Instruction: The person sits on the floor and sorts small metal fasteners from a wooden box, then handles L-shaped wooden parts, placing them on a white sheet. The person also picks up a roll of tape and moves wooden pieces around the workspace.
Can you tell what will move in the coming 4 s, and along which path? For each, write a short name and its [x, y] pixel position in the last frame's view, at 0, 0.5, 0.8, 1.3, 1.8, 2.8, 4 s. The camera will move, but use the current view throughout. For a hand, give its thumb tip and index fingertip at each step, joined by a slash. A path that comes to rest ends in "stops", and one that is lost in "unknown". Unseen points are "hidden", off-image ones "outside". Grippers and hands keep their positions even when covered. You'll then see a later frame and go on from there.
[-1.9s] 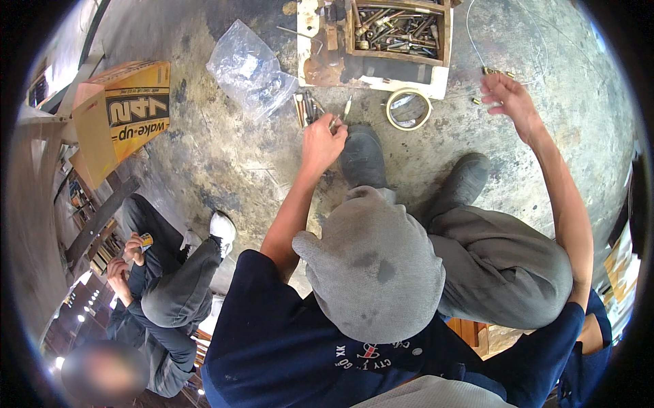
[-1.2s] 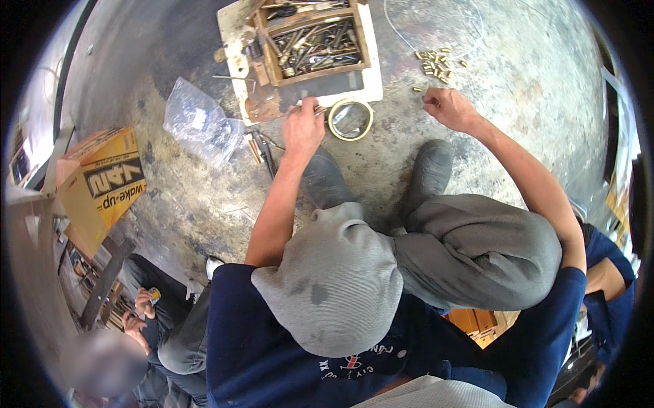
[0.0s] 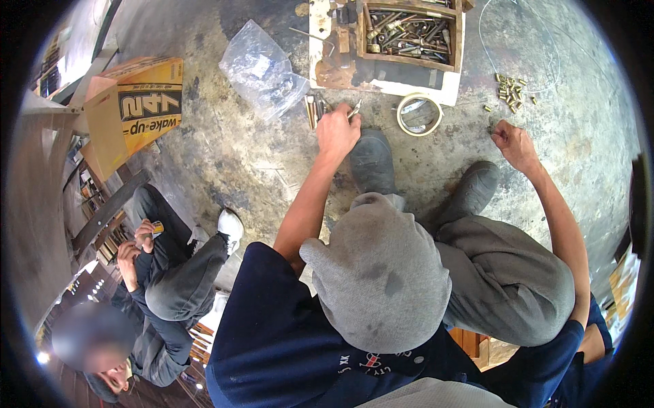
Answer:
bunch of metal bits and tools: [315, 109] [315, 109] [315, 109] [323, 107] [328, 105] stops
left hand: [357, 116]/[348, 112] [345, 120]/[335, 121] [341, 124]/[328, 113] [357, 118]/[318, 98] [340, 113]/[318, 93] [495, 109]/[511, 78] [516, 111]/[518, 101]
right hand: [497, 136]/[500, 133] [500, 135]/[503, 132] [500, 135]/[504, 132] [499, 137]/[501, 132] [497, 131]/[498, 119] [527, 112]/[536, 97] [530, 119]/[527, 116]

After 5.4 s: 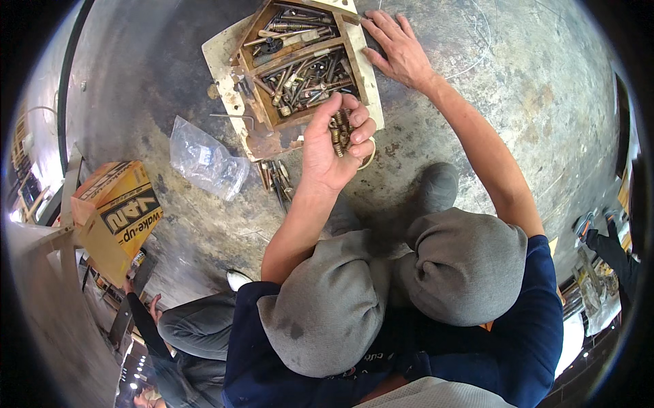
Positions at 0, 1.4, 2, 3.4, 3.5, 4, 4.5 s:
handful of brass fasteners: [340, 131] [405, 155] [403, 157] hidden hidden hidden hidden
handful of brass fasteners: hidden hidden [446, 66] [369, 109] [345, 93] hidden hidden
left hand: [333, 96]/[347, 104] [413, 131]/[419, 150] [412, 134]/[418, 151] [339, 105]/[347, 111] [321, 83]/[326, 83] [275, 189]/[254, 185] [295, 170]/[263, 169]
right hand: [370, 46]/[365, 21] [401, 75]/[409, 77] [437, 36]/[439, 53] [345, 83]/[348, 96] [327, 68]/[326, 75] [394, 138]/[393, 130] [391, 169]/[388, 158]

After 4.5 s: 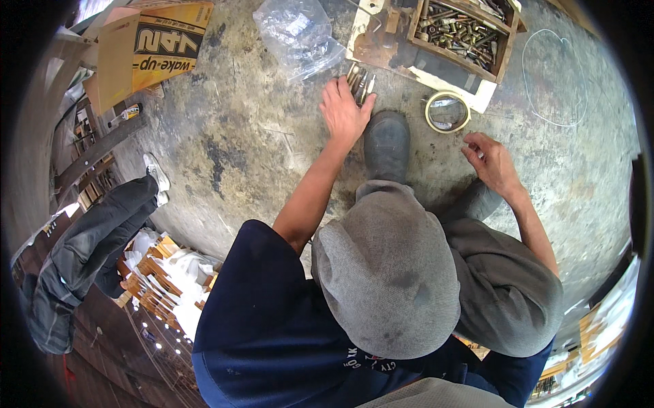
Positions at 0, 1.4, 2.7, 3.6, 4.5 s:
roll of tape: [448, 112] [448, 112] [448, 112] [478, 94] [482, 71]
bunch of metal bits and tools: [358, 82] [457, 47] hidden hidden hidden
long metal hex key: hidden hidden [432, 30] [452, 30] [452, 30]
left hand: [371, 99]/[342, 77] [435, 52]/[443, 33] [415, 21]/[410, 16] [357, 17]/outside [436, 13]/[435, 3]
right hand: [467, 151]/[468, 141] [469, 154]/[470, 141] [468, 160]/[462, 125] [487, 128]/[492, 115] [491, 104]/[495, 88]

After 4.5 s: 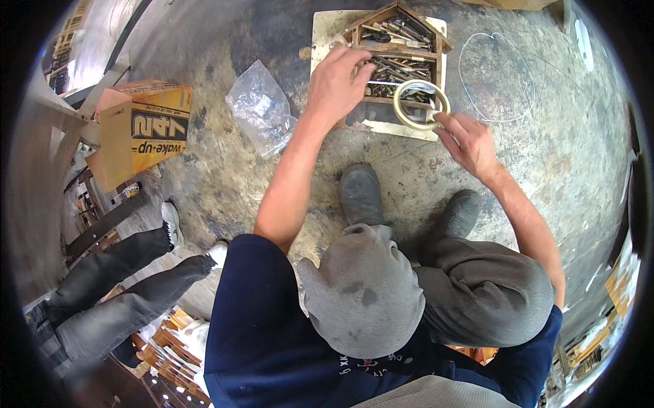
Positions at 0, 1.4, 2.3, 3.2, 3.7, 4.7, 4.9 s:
wooden toolbox on white board: [399, 59] [398, 56] outside stops
roll of tape: [421, 105] outside stops
clear plastic bag: [261, 108] [332, 46] hidden outside outside hidden hidden
left hand: [369, 69]/[366, 59] [331, 102]/[327, 71] outside outside [446, 2]/outside unknown
right hand: [437, 131]/[436, 116] [425, 117]/[429, 100] [431, 73]/[435, 53] [559, 258]/[570, 238] [524, 236]/[540, 214] [546, 402]/[540, 383] [565, 373]/[558, 361]

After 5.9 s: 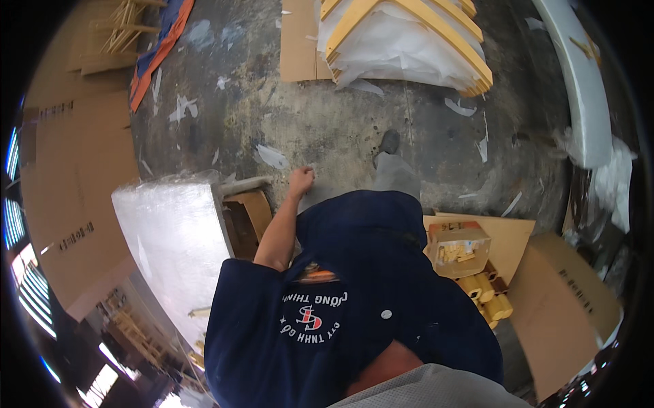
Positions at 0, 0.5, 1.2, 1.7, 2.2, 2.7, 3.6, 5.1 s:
L-shaped yellow wooden part: outside outside outside outside outside outside outside [80, 290]
left hand: [311, 175]/[311, 173] [344, 104]/[343, 104] [341, 65]/[328, 57] [353, 42]/[339, 34] [344, 3]/outside [343, 7]/outside outside [143, 389]/[117, 363]
right hand: [420, 247]/[418, 249] [455, 170]/[452, 175] [460, 70]/[464, 63] [434, 37]/[440, 26] [426, 2]/outside [461, 31]/[464, 15] [472, 59]/[479, 48] [198, 259]/[166, 246]

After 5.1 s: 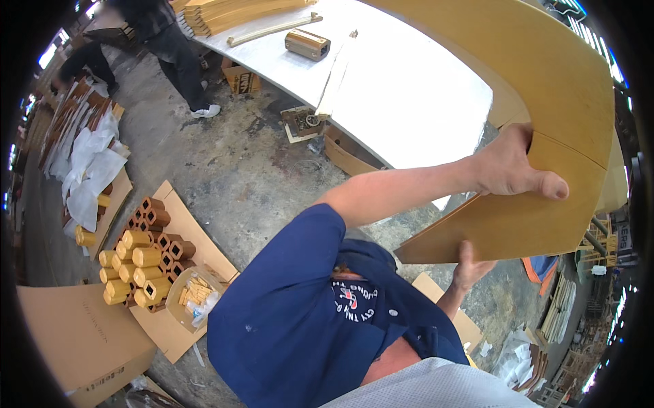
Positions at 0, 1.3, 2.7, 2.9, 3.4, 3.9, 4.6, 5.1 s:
L-shaped yellow wooden part: [567, 148] [414, 114] [383, 145] [381, 145] [385, 152] [379, 139] [384, 130] [389, 136]
left hand: [563, 200]/[565, 151] [406, 87]/[417, 85] [388, 104]/[373, 80] [389, 104]/[373, 80] [391, 104]/[373, 80] [372, 100]/[352, 82] [317, 95]/[305, 87] [360, 105]/[352, 93]
right hand: [460, 242]/[487, 229] [452, 134]/[458, 116] [482, 136]/[492, 153] [481, 136]/[492, 152] [486, 138]/[487, 145] [472, 135]/[482, 140] [379, 132]/[380, 99] [380, 135]/[381, 103]

